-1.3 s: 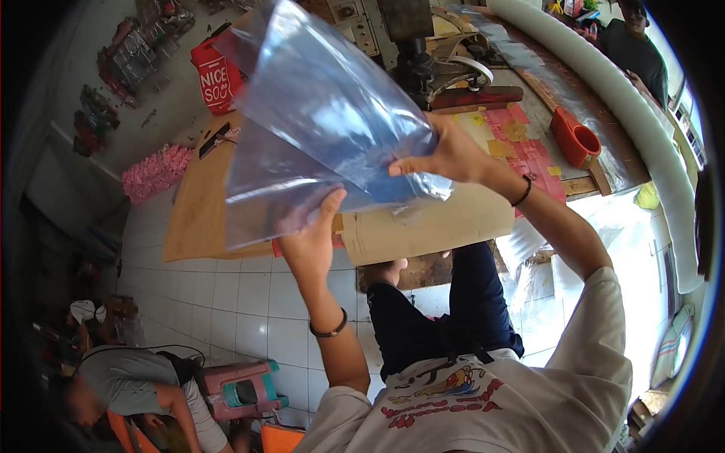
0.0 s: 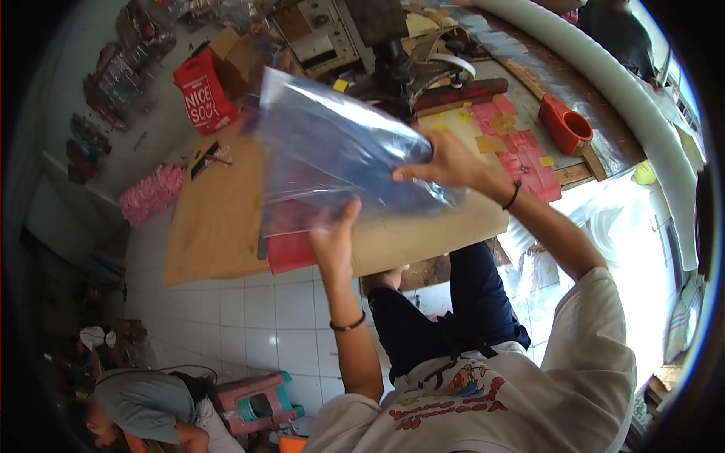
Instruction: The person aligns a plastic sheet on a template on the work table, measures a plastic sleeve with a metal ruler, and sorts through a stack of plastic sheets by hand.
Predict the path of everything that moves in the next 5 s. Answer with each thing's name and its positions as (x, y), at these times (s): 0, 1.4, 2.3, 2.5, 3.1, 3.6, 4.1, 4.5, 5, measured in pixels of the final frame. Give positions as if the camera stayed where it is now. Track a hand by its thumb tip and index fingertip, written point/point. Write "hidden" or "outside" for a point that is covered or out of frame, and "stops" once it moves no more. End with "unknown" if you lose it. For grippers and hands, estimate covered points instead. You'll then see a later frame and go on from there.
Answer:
stack of clear bluish plastic sheets: (346, 156) (294, 127) (265, 305) (264, 333) (303, 336) (315, 328) (303, 334) (296, 327) (198, 246)
left hand: (355, 202)/(348, 199) (308, 172)/(295, 163) (289, 342)/(283, 327) (254, 359)/(254, 348) (247, 373)/(247, 361) (281, 362)/(275, 351) (275, 374)/(283, 374) (250, 372)/(268, 370) (159, 250)/(149, 253)
right hand: (398, 182)/(397, 133) (373, 142)/(376, 95) (280, 280)/(286, 259) (276, 305)/(281, 301) (338, 272)/(308, 313) (351, 299)/(335, 287) (345, 306)/(353, 298) (347, 314)/(339, 294) (217, 233)/(224, 219)

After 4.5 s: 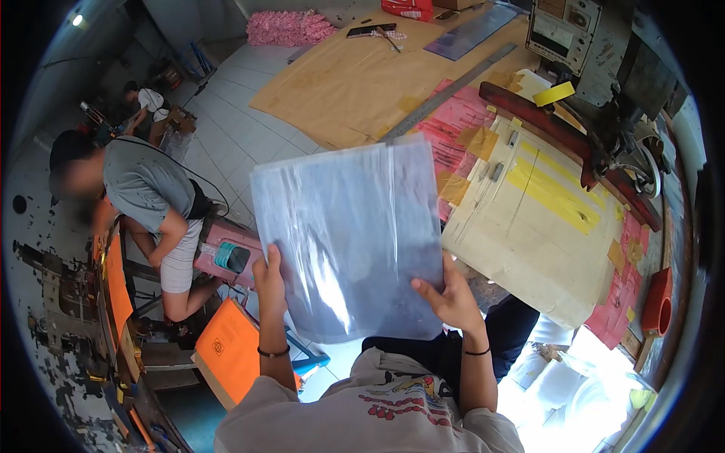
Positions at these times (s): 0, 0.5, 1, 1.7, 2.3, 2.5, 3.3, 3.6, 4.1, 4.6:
stack of clear bluish plastic sheets: (349, 240) (315, 94) (333, 89) (336, 79) stops
left hand: (269, 244)/(286, 254) (274, 69)/(261, 65) (325, 144)/(336, 104) (328, 115)/(328, 114) (333, 123)/(332, 115) (327, 115)/(329, 114) (328, 120)/(327, 116) stops
right hand: (414, 278)/(422, 253) (354, 97)/(369, 91) (366, 122)/(379, 103) (449, 303)/(446, 295) (451, 299)/(450, 290) (450, 297)/(449, 289) (437, 291)/(437, 286) (446, 291)/(445, 285) (453, 296)/(453, 286) (451, 296)/(452, 289)

